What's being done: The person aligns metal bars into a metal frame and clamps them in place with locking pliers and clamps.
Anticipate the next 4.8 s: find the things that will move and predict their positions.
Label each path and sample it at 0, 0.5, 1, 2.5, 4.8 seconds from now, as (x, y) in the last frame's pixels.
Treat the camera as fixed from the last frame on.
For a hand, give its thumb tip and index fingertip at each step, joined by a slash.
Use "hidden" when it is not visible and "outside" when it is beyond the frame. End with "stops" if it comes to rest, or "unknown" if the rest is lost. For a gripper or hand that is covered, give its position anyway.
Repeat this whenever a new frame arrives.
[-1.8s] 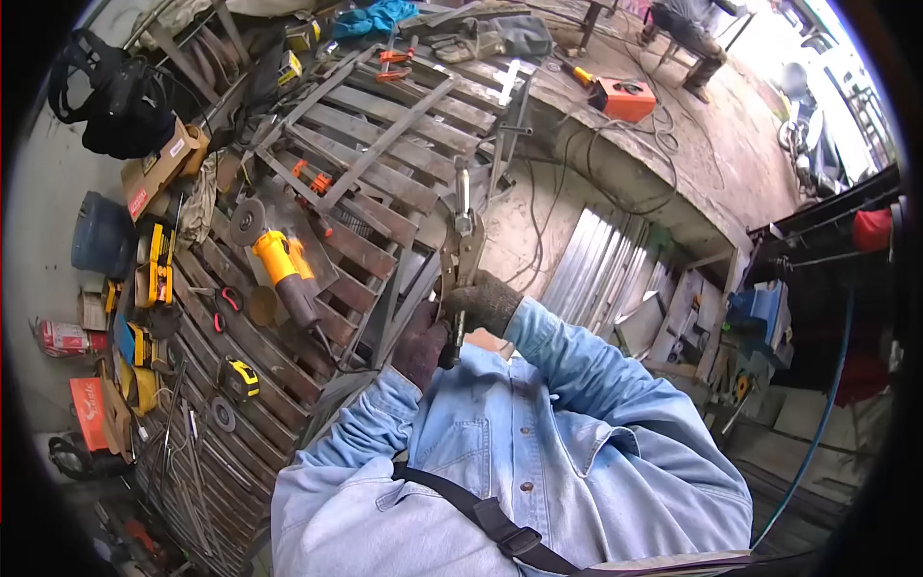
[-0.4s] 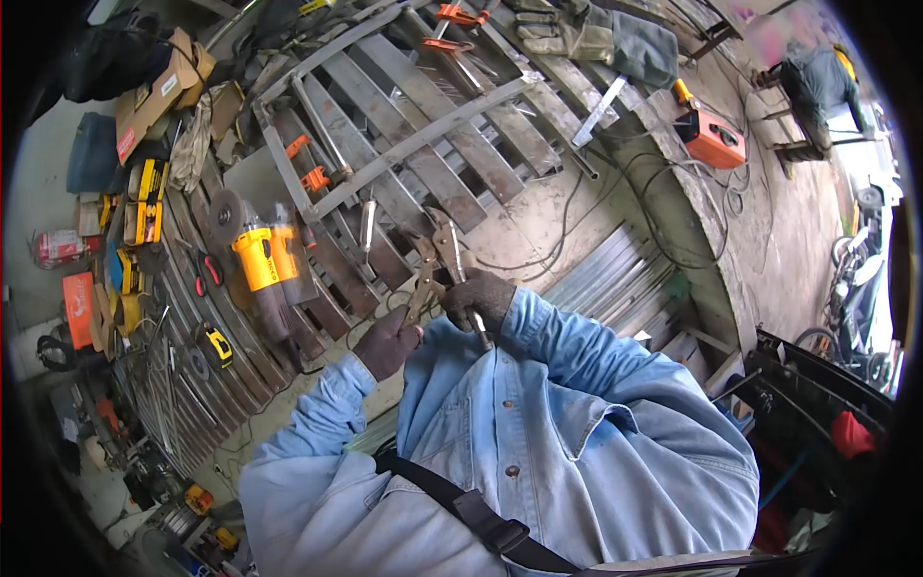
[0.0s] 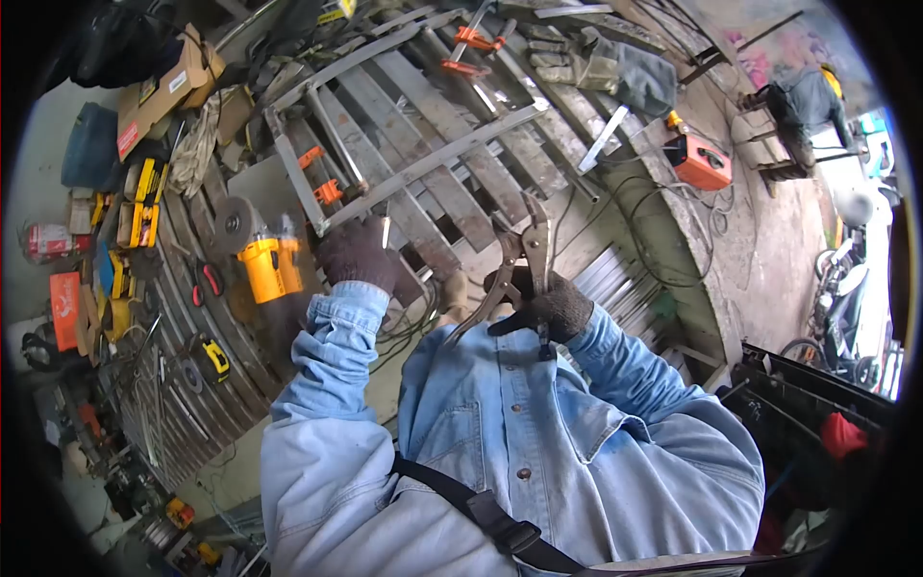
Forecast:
locking pliers: (528, 263) (555, 262) (587, 174) (529, 146) (601, 17)
small metal hinge: (385, 232) (427, 215) (470, 150) (451, 154) (464, 127)
left hand: (393, 240)/(372, 228) (425, 228)/(416, 209) (458, 168)/(453, 146) (453, 175)/(446, 167) (575, 127)/(593, 145)
right hand: (513, 321)/(501, 298) (554, 308)/(521, 273) (616, 203)/(572, 198) (570, 195)/(567, 171) (573, 73)/(553, 30)

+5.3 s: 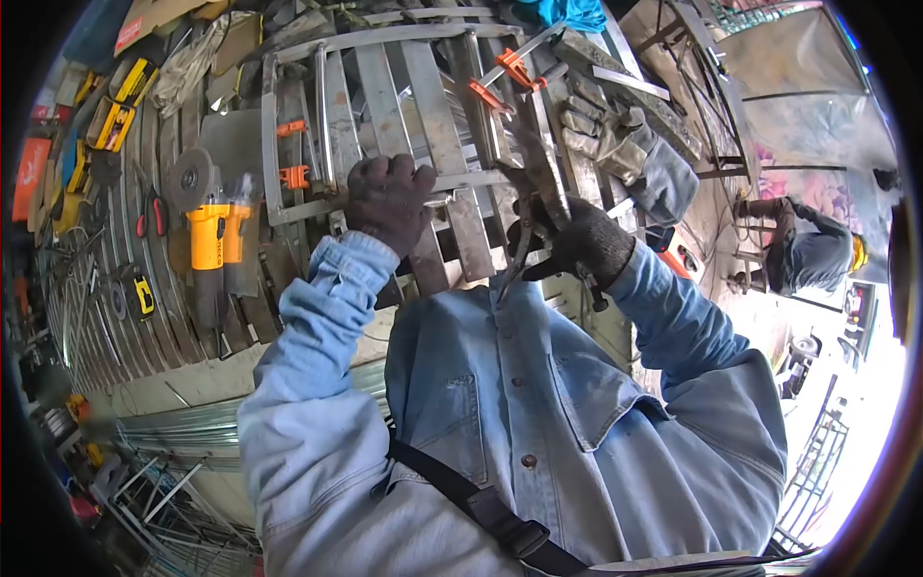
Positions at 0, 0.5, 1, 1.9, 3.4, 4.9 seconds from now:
locking pliers: (539, 188) (508, 223) (499, 220) (485, 206) (489, 186) (526, 307)
small metal hinge: (437, 199) (438, 199) (439, 200) (422, 202) (414, 201) (442, 205)
left hand: (424, 211)/(423, 179) (448, 209)/(444, 187) (418, 214)/(426, 175) (409, 219)/(400, 172) (506, 257)/(516, 226) (398, 55)/(385, 47)
right hand: (540, 272)/(529, 236) (511, 288)/(502, 257) (499, 265)/(489, 250) (485, 242)/(484, 248) (491, 218)/(488, 218) (426, 222)/(422, 217)

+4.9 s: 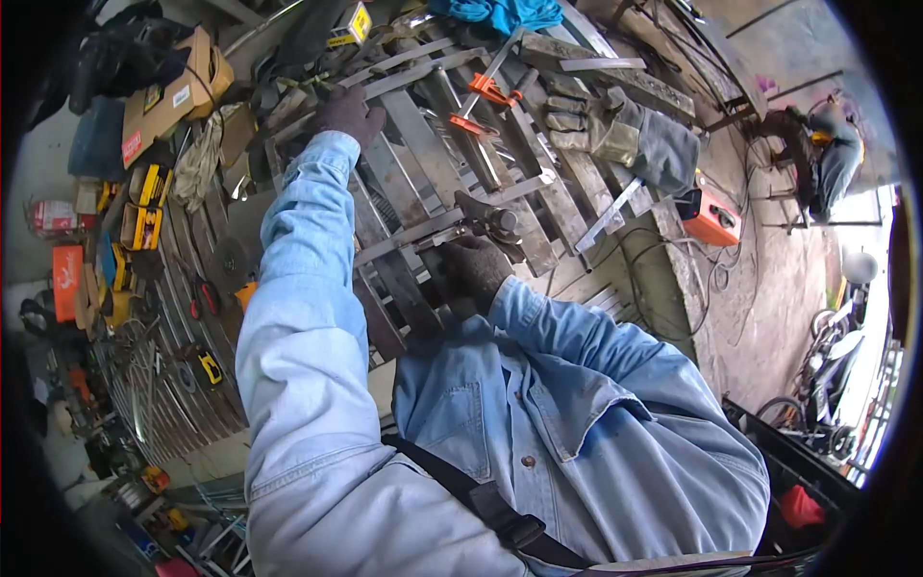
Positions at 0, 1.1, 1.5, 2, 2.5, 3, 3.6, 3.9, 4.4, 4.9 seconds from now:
locking pliers: (489, 219) (489, 219) (489, 219) (548, 320) (571, 358) (589, 377) (541, 314) (524, 284) (575, 345) (574, 351)
rectangular metal frame: (407, 162) (435, 219) (422, 221) (419, 220) (429, 219) (446, 216) (427, 208) (424, 206) (435, 212) (436, 209)
small metal hinge: (450, 235) (493, 303) (492, 305) (493, 304) hidden hidden (487, 294) stops
orange bar clamp: (480, 98) (480, 98) (480, 98) (480, 98) (579, 228) (588, 357) stops
left hand: (374, 111)/(362, 107) (394, 154)/(382, 140) (392, 155)/(382, 144) (380, 157)/(370, 143) (377, 161)/(365, 141) (378, 175)/(367, 149) (393, 139)/(388, 126) (395, 142)/(385, 134) (375, 155)/(364, 135) (379, 144)/(371, 119)
right hand: (440, 253)/(437, 250) (491, 300)/(482, 303) (490, 297)/(480, 299) (489, 297)/(481, 299) (481, 308)/(482, 314) (483, 298)/(478, 300) (458, 319)/(478, 318) (472, 307)/(475, 308) (456, 315)/(471, 309) (475, 300)/(474, 305)

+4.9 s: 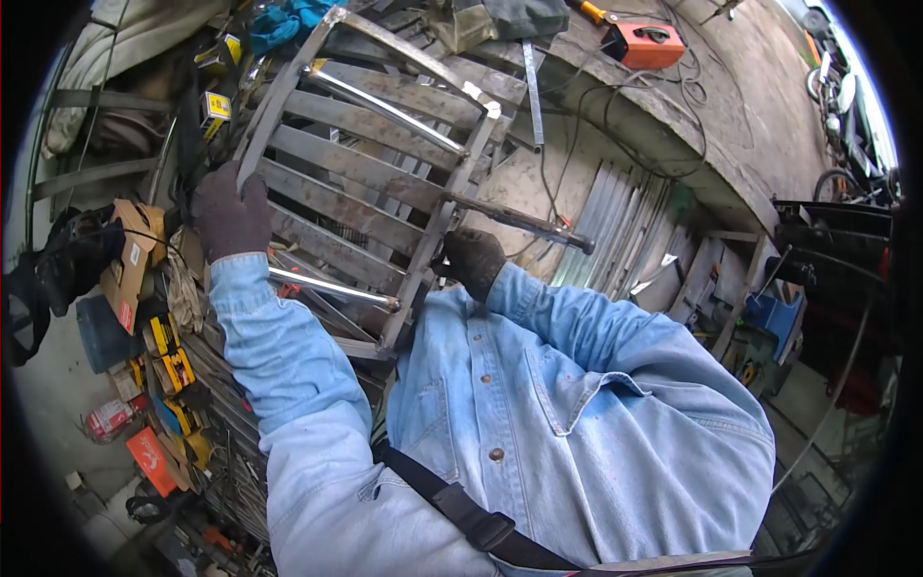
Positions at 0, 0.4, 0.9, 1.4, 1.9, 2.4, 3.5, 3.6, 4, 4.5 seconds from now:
locking pliers: (519, 222) (478, 196) (510, 218) (518, 236) (520, 238) (497, 208) (506, 214) (512, 215) (515, 223) (503, 218)
rectangular metal frame: (356, 192) (365, 198) (341, 190) (351, 216) (345, 203) (347, 190) stops
left hand: (253, 176)/(239, 164) (294, 172)/(286, 169) (253, 183)/(237, 172) (273, 238)/(255, 203) (244, 184)/(235, 162) (255, 166)/(253, 162) (263, 172)/(251, 172) (255, 175)/(243, 172) (250, 232)/(228, 204) (260, 168)/(248, 156)
right hand: (441, 244)/(445, 249) (438, 262)/(446, 256) (436, 252)/(441, 251) (443, 266)/(439, 253) (440, 271)/(441, 259) (451, 270)/(440, 251) (442, 240)/(438, 243) (441, 240)/(436, 244) (434, 244)/(430, 243) (434, 260)/(434, 257)

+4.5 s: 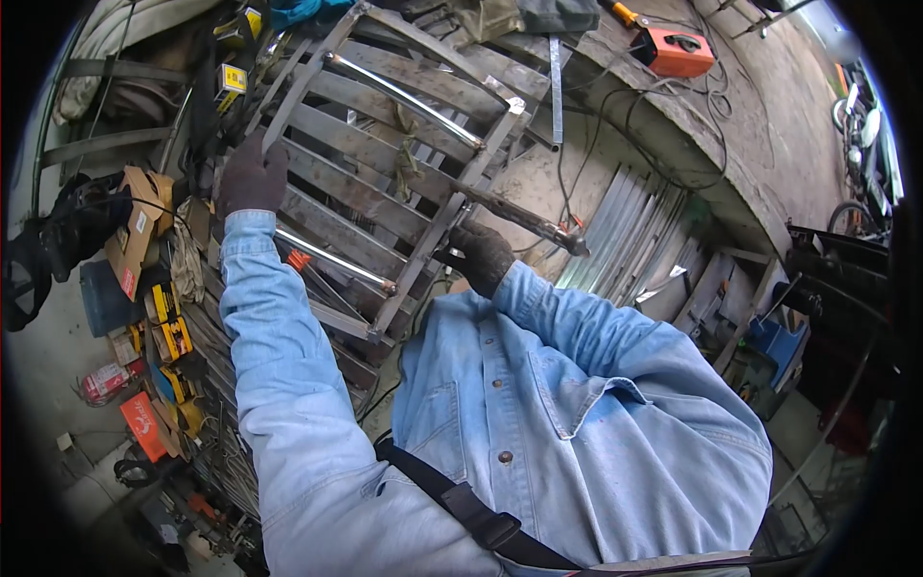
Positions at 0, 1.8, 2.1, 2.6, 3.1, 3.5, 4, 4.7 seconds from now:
locking pliers: (521, 218) (502, 197) stops
rectangular metal frame: (368, 176) (385, 193) stops
left hand: (273, 144)/(262, 131) (315, 158)/(303, 155) stops
right hand: (444, 251)/(445, 248) (496, 269)/(488, 260) (471, 275)/(464, 258) (464, 273)/(459, 251) (473, 284)/(462, 264) (464, 244)/(457, 243) (463, 239)/(457, 245) (464, 234)/(460, 235)

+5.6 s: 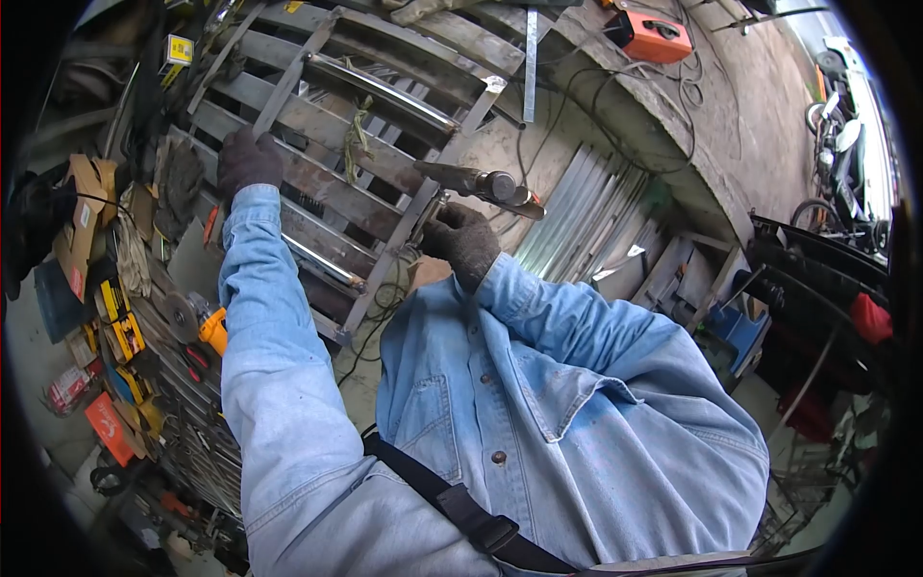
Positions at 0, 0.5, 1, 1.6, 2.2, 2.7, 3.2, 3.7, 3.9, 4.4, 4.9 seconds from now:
locking pliers: (480, 185) (480, 185) (480, 185) (489, 210) (517, 252) (472, 188) (456, 167) (467, 193) (481, 201) (470, 192) (454, 158)
rectangular metal frame: (346, 170) (346, 170) (346, 170) (337, 165) (328, 171) (320, 144) (329, 144) (294, 144) (284, 147) (301, 145) (327, 145)
small metal hinge: (425, 221) (423, 219) (426, 218) hidden hidden (411, 202) (410, 197) hidden hidden hidden (410, 195)
left hand: (260, 134)/(248, 128) (260, 135)/(247, 129) (260, 136)/(245, 130) (246, 135)/(232, 129) (228, 136)/(210, 116) (235, 108)/(228, 102) (250, 110)/(239, 105) (205, 119)/(186, 106) (186, 148)/(167, 125) (203, 119)/(192, 105) (247, 115)/(237, 108)
right hand: (426, 225)/(422, 222) (420, 225)/(419, 221) (427, 218)/(423, 223) (425, 223)/(421, 221) (424, 220)/(422, 220) (416, 208)/(420, 214) (409, 197)/(423, 206) (413, 200)/(423, 211) (412, 197)/(419, 212) (411, 199)/(424, 211) (412, 195)/(422, 198)

